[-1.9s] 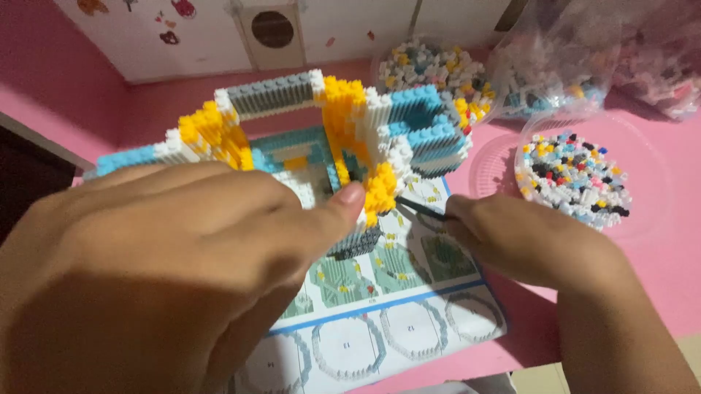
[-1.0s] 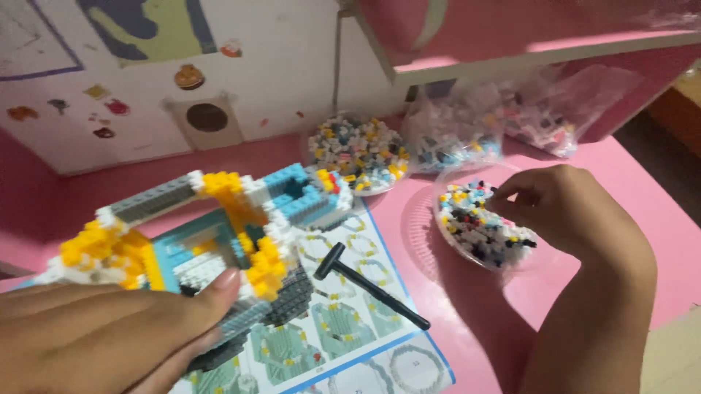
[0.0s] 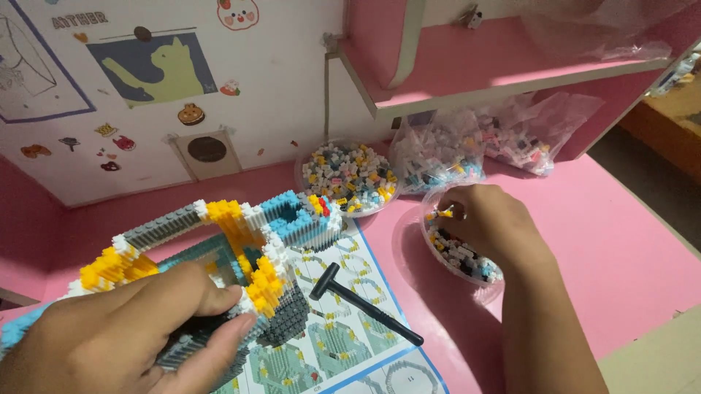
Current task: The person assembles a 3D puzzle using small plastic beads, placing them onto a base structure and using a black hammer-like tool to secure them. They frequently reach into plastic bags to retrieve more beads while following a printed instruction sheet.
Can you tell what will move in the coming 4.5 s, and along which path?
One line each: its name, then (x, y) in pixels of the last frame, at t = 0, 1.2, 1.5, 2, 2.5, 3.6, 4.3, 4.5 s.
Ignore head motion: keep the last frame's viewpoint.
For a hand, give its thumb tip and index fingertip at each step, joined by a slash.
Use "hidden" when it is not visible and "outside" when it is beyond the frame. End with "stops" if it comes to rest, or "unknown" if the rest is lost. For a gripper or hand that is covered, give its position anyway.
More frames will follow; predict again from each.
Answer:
blue, white and yellow block figure: (203, 282) (161, 299) (182, 293) (172, 287) (189, 288) (186, 291) (184, 294) (174, 293)
small yellow bead: (447, 213) (250, 277) (257, 279) (273, 281) (285, 283) (279, 290) stops
left hand: (237, 320)/(219, 307) (246, 326)/(250, 298) (255, 331)/(253, 305) (227, 341)/(264, 292) (275, 313)/(256, 302) (263, 335)/(225, 331) (263, 334)/(234, 325) (250, 331)/(231, 323)
right hand: (441, 223)/(445, 217) (249, 284)/(244, 279) (260, 287)/(252, 274) (288, 299)/(280, 286) (288, 302)/(273, 284) (286, 300)/(270, 289) (283, 306)/(265, 295) (283, 308)/(264, 297)

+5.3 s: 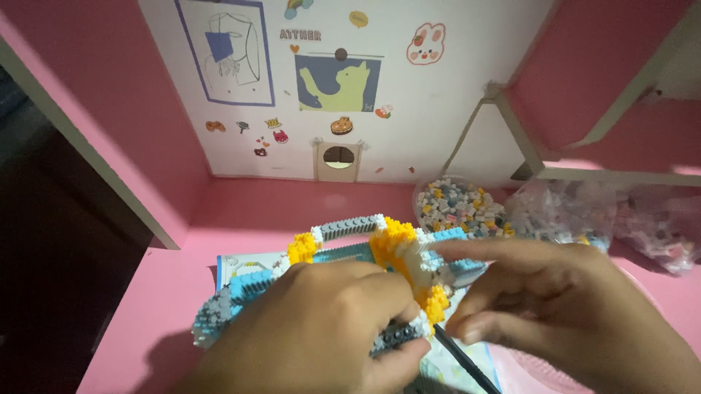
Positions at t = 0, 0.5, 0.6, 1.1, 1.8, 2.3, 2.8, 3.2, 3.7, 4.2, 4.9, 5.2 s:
small black hammer: (462, 359) (457, 345) (458, 344) (604, 320) (554, 315) (533, 318) (564, 291) (546, 295) (588, 296) (498, 352) (462, 341) (466, 336)
left hand: (413, 345)/(384, 334) (427, 345)/(417, 314) (433, 349)/(421, 314) (433, 346)/(423, 306) (420, 344)/(419, 315) (426, 341)/(409, 321) (422, 335)/(399, 325) (420, 341)/(414, 314) (408, 358)/(409, 302) (406, 362)/(379, 340) (399, 354)/(384, 330) (403, 386)/(395, 312)
right hand: (461, 339)/(431, 257) (465, 378)/(466, 352) (469, 368)/(468, 351) (651, 369)/(621, 343) (594, 340)/(563, 312) (575, 340)/(552, 318) (606, 327)/(581, 296) (595, 331)/(563, 295) (631, 335)/(607, 310) (524, 354)/(513, 353) (489, 353)/(481, 346) (493, 348)/(484, 344)

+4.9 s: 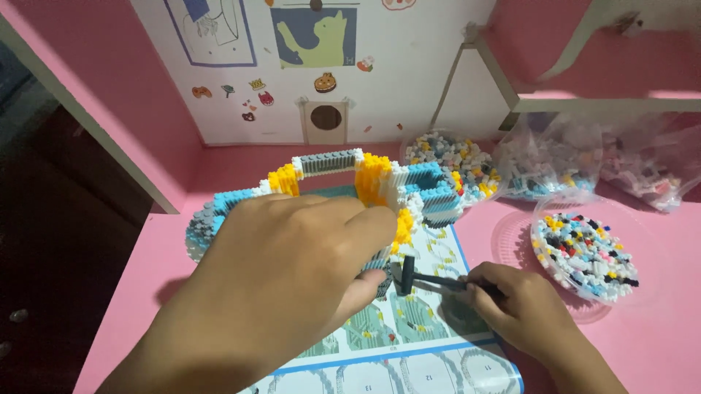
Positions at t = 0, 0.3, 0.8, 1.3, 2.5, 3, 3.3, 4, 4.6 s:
blue, white and yellow block figure: (325, 217) (329, 215) (311, 225) (301, 222) (295, 222) (310, 212) stops
small black hammer: (447, 282) (450, 277) (447, 274) (457, 279) (457, 279) (457, 279) (444, 266) (450, 273) (460, 282)
left hand: (373, 277)/(356, 252) (376, 300)/(367, 238) (378, 280)/(368, 213) (372, 269)/(334, 231) (361, 276)/(328, 231) (389, 255)/(355, 225) (391, 247)/(351, 220) (411, 347)/(367, 331) outside/(386, 353)
right hand: (473, 292)/(466, 288) (476, 287)/(469, 286) (464, 286)/(468, 284) (489, 296)/(503, 268) (572, 228)/(577, 234) (485, 272)/(485, 262) (427, 275)/(444, 267) (438, 309)/(444, 269) (488, 385)/(472, 366)

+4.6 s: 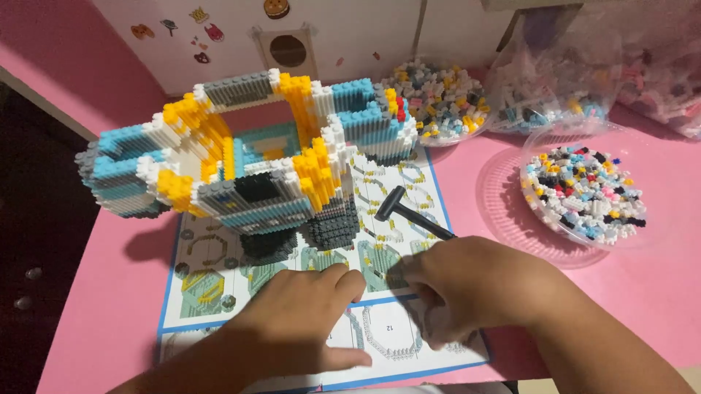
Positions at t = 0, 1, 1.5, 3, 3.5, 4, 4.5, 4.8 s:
blue, white and yellow block figure: (254, 159) (246, 171) (251, 164) (250, 170) (254, 173) (259, 173) (265, 166) (276, 160)
left hand: (366, 363)/(351, 304) (316, 198)/(299, 175) (309, 202)/(276, 187) (308, 218)/(276, 182) (316, 222)/(277, 198) (307, 214)/(271, 185) (319, 189)/(283, 179) (313, 188)/(305, 166)
right hand: (446, 335)/(432, 316) (486, 175)/(493, 185) outside outside (687, 73)/(694, 72) outside outside outside

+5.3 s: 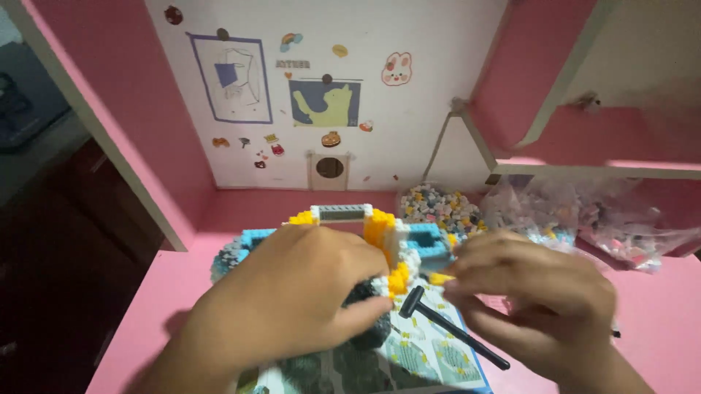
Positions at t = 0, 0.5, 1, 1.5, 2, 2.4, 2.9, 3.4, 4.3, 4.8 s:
small yellow bead: (439, 279) (402, 274) (395, 280) (393, 282) (392, 281) (393, 282) (395, 286) (399, 290) (400, 294) hidden
left hand: (382, 301)/(346, 294) (387, 310)/(386, 294) (388, 326)/(371, 306) (386, 333)/(349, 303) (386, 321)/(349, 297) (341, 298)/(351, 291) (349, 280)/(377, 297) (357, 290)/(379, 291) (346, 290)/(385, 292) (380, 318)/(383, 292)
right hand: (443, 297)/(446, 289) (414, 281)/(406, 268) (399, 288)/(399, 281) (405, 287)/(402, 286) (399, 281)/(400, 283) (398, 277)/(410, 284) (404, 284)/(406, 289) (410, 290)/(404, 297) (415, 299)/(399, 297) (409, 280)/(397, 285)

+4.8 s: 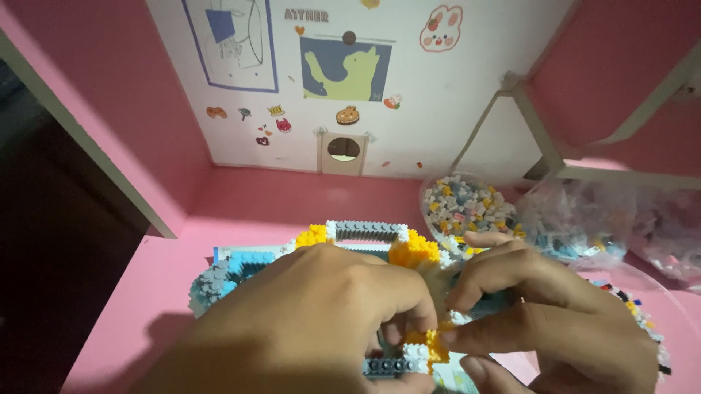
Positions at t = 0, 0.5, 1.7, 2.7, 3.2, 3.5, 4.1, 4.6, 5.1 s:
blue, white and yellow block figure: (359, 303) (357, 312) (350, 325) (351, 320) (353, 320) (355, 318) (359, 304) (363, 314) (361, 261)
small black hammer: hidden (485, 362) (609, 316) (576, 337) (671, 307) (585, 341) (599, 365) (584, 344) (586, 334)
left hand: (416, 385)/(417, 341) outside/(408, 363) outside/(385, 380) outside/(391, 371) outside/(395, 367) (416, 393)/(399, 363) (408, 369)/(399, 353) (413, 354)/(437, 311) (411, 239)/(421, 196)
right hand: (467, 350)/(444, 346) (520, 386)/(510, 354) (673, 384)/(631, 335) (659, 390)/(608, 354) outside/(673, 319) (570, 367)/(548, 363) (592, 366)/(551, 380) (574, 370)/(549, 379) (579, 359)/(548, 364)

